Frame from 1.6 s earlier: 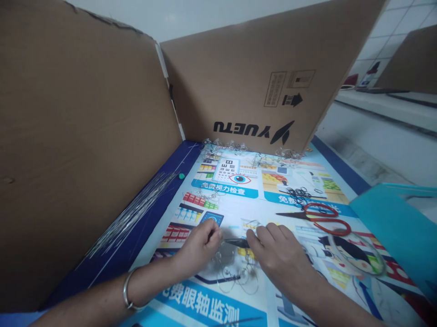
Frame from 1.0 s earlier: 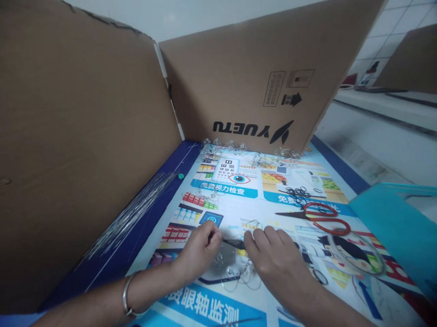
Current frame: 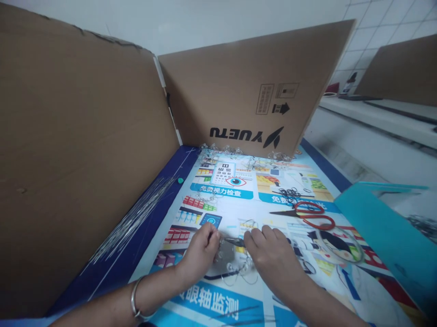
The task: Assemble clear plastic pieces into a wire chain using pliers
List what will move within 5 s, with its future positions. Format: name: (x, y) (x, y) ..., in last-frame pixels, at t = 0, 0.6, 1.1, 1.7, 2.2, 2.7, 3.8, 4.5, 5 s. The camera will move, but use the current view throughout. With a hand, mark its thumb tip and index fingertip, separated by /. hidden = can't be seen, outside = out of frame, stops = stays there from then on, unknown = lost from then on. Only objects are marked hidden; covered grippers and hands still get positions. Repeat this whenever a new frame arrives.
left hand: (221, 230)/(217, 241) (224, 242)/(222, 250) (221, 243)/(221, 252) (220, 245)/(224, 251) (219, 245)/(222, 250) (220, 244)/(221, 249) (220, 244)/(222, 251) (216, 238)/(219, 244) (216, 234)/(219, 241)

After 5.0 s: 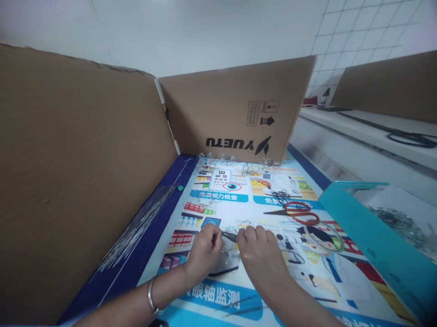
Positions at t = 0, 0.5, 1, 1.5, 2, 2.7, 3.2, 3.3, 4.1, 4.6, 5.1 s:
right hand: (248, 240)/(243, 237) (248, 239)/(243, 237) (249, 242)/(244, 236) (248, 241)/(243, 235) (249, 241)/(243, 235) (249, 242)/(244, 239) (248, 242)/(244, 239) (248, 242)/(245, 240) (255, 236)/(252, 242) stops

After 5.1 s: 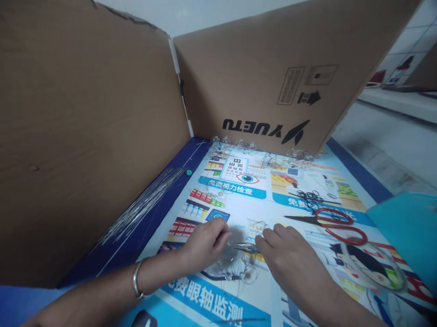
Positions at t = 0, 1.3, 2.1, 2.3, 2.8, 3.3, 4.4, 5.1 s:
needle-nose pliers: (253, 248) (258, 245) (241, 242) stops
left hand: (226, 233)/(224, 239) (224, 229)/(223, 238) (220, 224)/(217, 233) stops
right hand: (269, 248)/(263, 253) (272, 247)/(265, 249) (258, 243)/(249, 244) (258, 243)/(249, 244) (256, 244)/(247, 243) (254, 248)/(246, 243) stops

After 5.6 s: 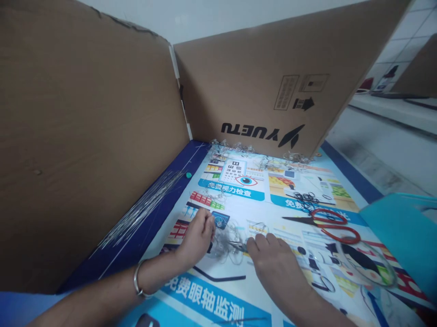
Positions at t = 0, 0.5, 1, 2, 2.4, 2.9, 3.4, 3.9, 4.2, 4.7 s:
wire chain of clear plastic pieces: (227, 245) (231, 255) (230, 256) (231, 252) (231, 254) (234, 254) (233, 252) (232, 251) (232, 251) (237, 252)
left hand: (214, 219)/(213, 229) (222, 226)/(218, 236) (222, 226)/(218, 236) (221, 228)/(218, 237) (222, 230)/(218, 239) (224, 235)/(221, 243) (221, 234)/(218, 241) (220, 232)/(217, 238) (219, 230)/(215, 237) (230, 234)/(221, 247)

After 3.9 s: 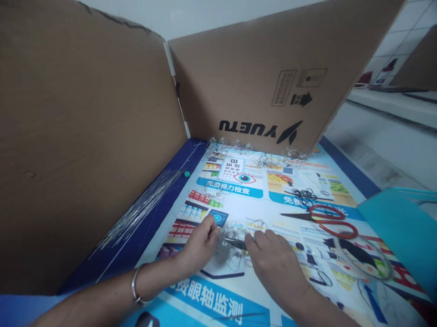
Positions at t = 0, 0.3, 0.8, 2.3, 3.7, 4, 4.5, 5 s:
needle-nose pliers: (242, 244) (243, 244) (247, 244) (246, 247) (250, 251) stops
left hand: (218, 230)/(215, 236) (217, 228)/(214, 235) (228, 232)/(220, 245) (221, 229)/(217, 241) (220, 234)/(212, 245) (221, 233)/(214, 244) (223, 232)/(216, 242) (228, 233)/(223, 244)
right hand: (257, 245)/(247, 241) (255, 245)/(249, 246) (260, 244)/(251, 239) (257, 246)/(250, 248) (252, 255)/(251, 261) (258, 255)/(254, 257) (250, 253)/(247, 248) (251, 253)/(248, 251)

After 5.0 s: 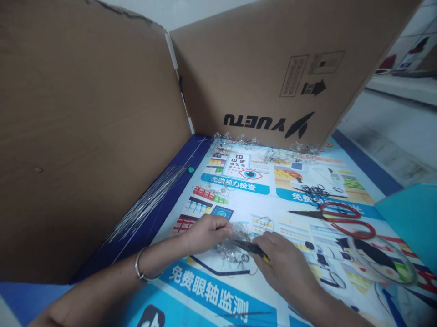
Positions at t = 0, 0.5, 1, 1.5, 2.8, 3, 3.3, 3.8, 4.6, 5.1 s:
needle-nose pliers: (255, 248) (254, 248) (254, 249) (253, 250) (242, 239) (247, 233) (249, 231) (248, 231) (251, 236) (252, 234)
left hand: (233, 230)/(228, 241) (230, 234)/(235, 235) (232, 238)/(236, 248) (224, 230)/(230, 238) (220, 241)/(224, 227) (221, 233)/(229, 229) (226, 227)/(229, 230) (228, 228)/(229, 225) (226, 231)/(234, 227) (230, 235)/(235, 235)
right hand: (257, 251)/(254, 249) (257, 250)/(254, 249) (256, 252)/(254, 250) (254, 253)/(252, 250) (233, 242)/(241, 250) (238, 238)/(244, 246) (241, 235)/(248, 242) (239, 234)/(246, 242) (242, 243)/(247, 249) (243, 236)/(257, 248)

